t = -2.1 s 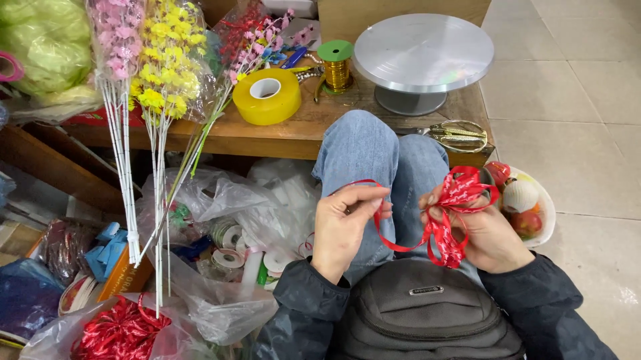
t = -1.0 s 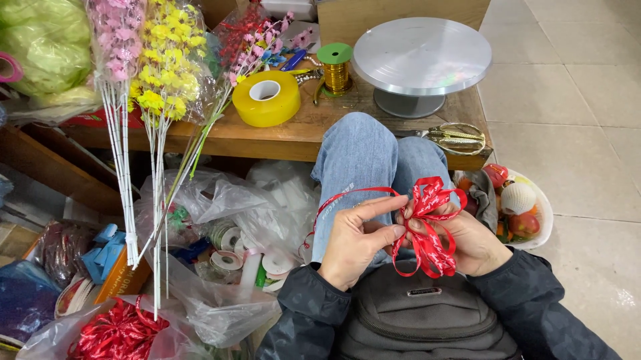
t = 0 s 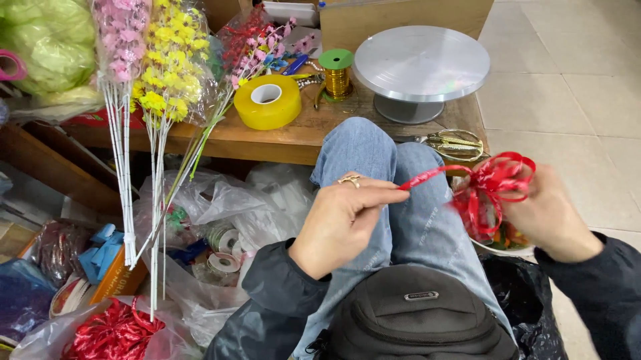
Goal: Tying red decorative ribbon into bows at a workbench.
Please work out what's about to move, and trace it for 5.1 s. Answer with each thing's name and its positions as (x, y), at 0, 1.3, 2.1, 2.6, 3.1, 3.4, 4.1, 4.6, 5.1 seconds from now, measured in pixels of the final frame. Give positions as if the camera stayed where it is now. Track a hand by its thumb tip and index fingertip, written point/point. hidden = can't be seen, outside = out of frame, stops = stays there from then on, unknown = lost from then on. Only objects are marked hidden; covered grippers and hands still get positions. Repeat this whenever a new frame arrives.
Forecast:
red printed ribbon bow: (486, 192) (432, 220) (423, 221) (478, 188) (497, 193) (495, 197) (485, 195) (468, 208) (430, 222)
left hand: (375, 205)/(406, 201) (404, 229)/(409, 181) (392, 227)/(420, 195) (364, 228)/(382, 230) (322, 185)/(335, 174) (332, 176)/(335, 162) (329, 176)/(318, 187) (344, 180)/(334, 176) (392, 226)/(388, 197)
right hand: (481, 192)/(467, 182) (410, 217)/(402, 199) (404, 220)/(403, 202) (465, 182)/(476, 171) (486, 181)/(496, 174) (485, 185)/(495, 176) (472, 182)/(477, 169) (452, 199)/(457, 189) (411, 220)/(408, 208)

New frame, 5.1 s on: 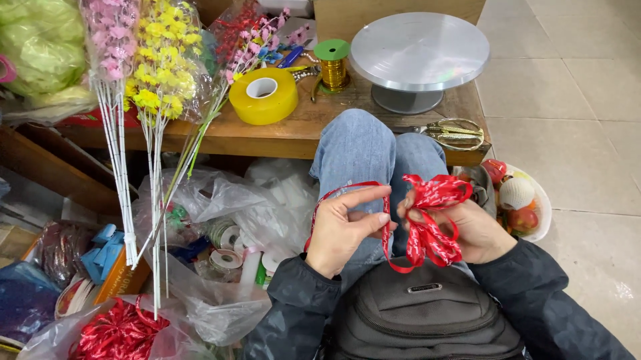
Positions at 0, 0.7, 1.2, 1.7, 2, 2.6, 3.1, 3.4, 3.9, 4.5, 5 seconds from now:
red printed ribbon bow: (431, 214) (422, 219) (421, 201) (419, 198) (420, 199) (392, 101) (510, 4) (630, 69) (395, 185) (334, 217) (331, 120)
gold-handled scissors: (442, 132) (442, 132) (442, 132) (442, 132) (442, 132) (438, 134) (510, 169) (502, 182) (562, 159) (527, 181) (451, 200)
left hand: (392, 219)/(388, 190) (404, 230)/(400, 190) (412, 213)/(397, 198) (408, 215)/(401, 205) (405, 214)/(403, 208) (373, 113)/(372, 101) (489, 11)/(483, 1) (617, 75)/(608, 56) (381, 184)/(378, 182) (314, 224)/(318, 223) (315, 122)/(313, 121)
right hand: (411, 213)/(407, 201) (400, 214)/(394, 197) (410, 204)/(409, 181) (411, 211)/(412, 185) (406, 214)/(408, 187) (457, 143)/(448, 127) (502, 201)/(500, 165) (506, 234)/(514, 150) (538, 191)/(572, 158) (512, 207)/(535, 182) (454, 244)/(469, 186)

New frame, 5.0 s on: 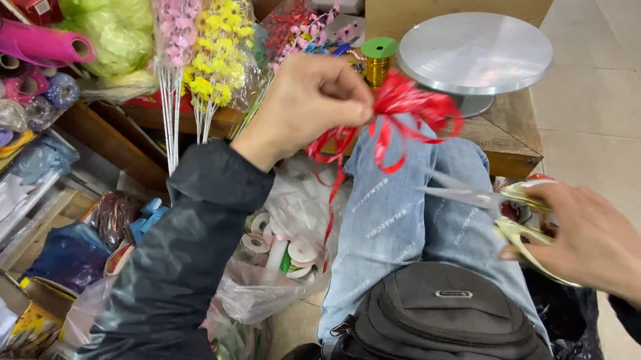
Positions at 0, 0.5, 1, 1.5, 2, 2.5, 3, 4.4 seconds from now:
red printed ribbon bow: (389, 112) (489, 120) (366, 131) (399, 148) (393, 146) (398, 151) (446, 165) (460, 187)
gold-handled scissors: (501, 208) (458, 193) (484, 139) (493, 136) stops
left hand: (372, 113)/(370, 112) (459, 114)/(457, 107) (361, 128)/(357, 132) (391, 148)/(387, 143) (388, 147)/(383, 148) (391, 152)/(386, 151) (442, 166)/(432, 160) (444, 187)/(442, 175)
right hand: (498, 255)/(521, 196) (455, 208)/(469, 175) (493, 150)/(502, 138) (411, 192)/(414, 174) (430, 181)/(428, 171) (448, 182)/(447, 177) (443, 176)/(447, 175) (441, 189)/(452, 186)

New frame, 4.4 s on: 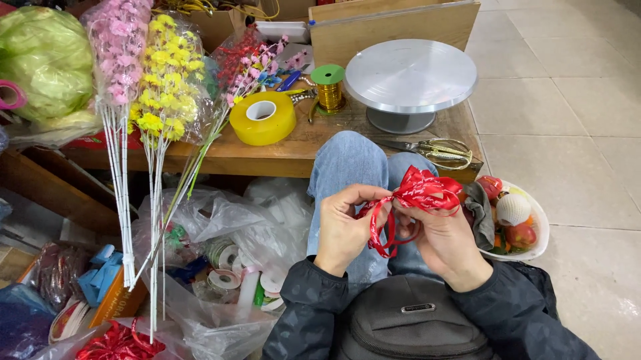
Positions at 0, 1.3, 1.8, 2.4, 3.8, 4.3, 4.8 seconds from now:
red printed ribbon bow: (409, 202) (396, 234) (403, 241) (427, 310) hidden (558, 241) (562, 188)
left hand: (393, 204)/(391, 193) (389, 233)/(389, 232) (394, 242)/(397, 245) (418, 293)/(411, 291) unknown
right hand: (393, 205)/(402, 202) (476, 199)/(457, 179) (410, 219)/(395, 221) (421, 241)/(424, 230) unknown

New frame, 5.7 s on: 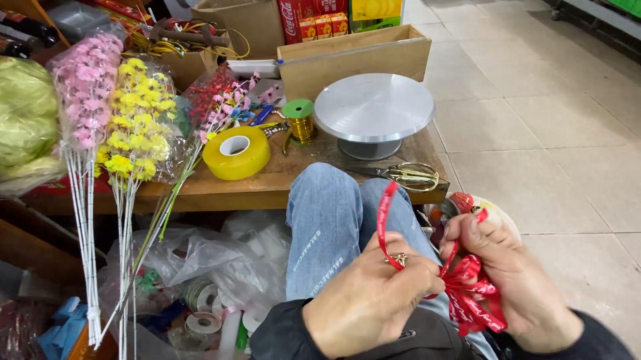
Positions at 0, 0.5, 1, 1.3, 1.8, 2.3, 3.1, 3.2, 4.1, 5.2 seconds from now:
red printed ribbon bow: (456, 285) (440, 285) (432, 318) (420, 359) outside (414, 270) (383, 239) (384, 242) (398, 255) (401, 260)
left hand: (422, 280)/(433, 293) (415, 269)/(387, 251) (384, 284)/(394, 277) (384, 301)/(393, 326) outside (394, 224)/(414, 206) (387, 238)/(380, 239) (390, 239)/(382, 237) (388, 249)/(379, 243) (389, 253)/(383, 242)
right hand: (468, 221)/(454, 236) (486, 241)/(461, 250) (483, 266)/(468, 280) (469, 304)/(467, 322) outside (443, 252)/(423, 253) (444, 240)/(412, 232) (404, 276)/(411, 234) (415, 234)/(414, 236) (400, 247)/(402, 244)

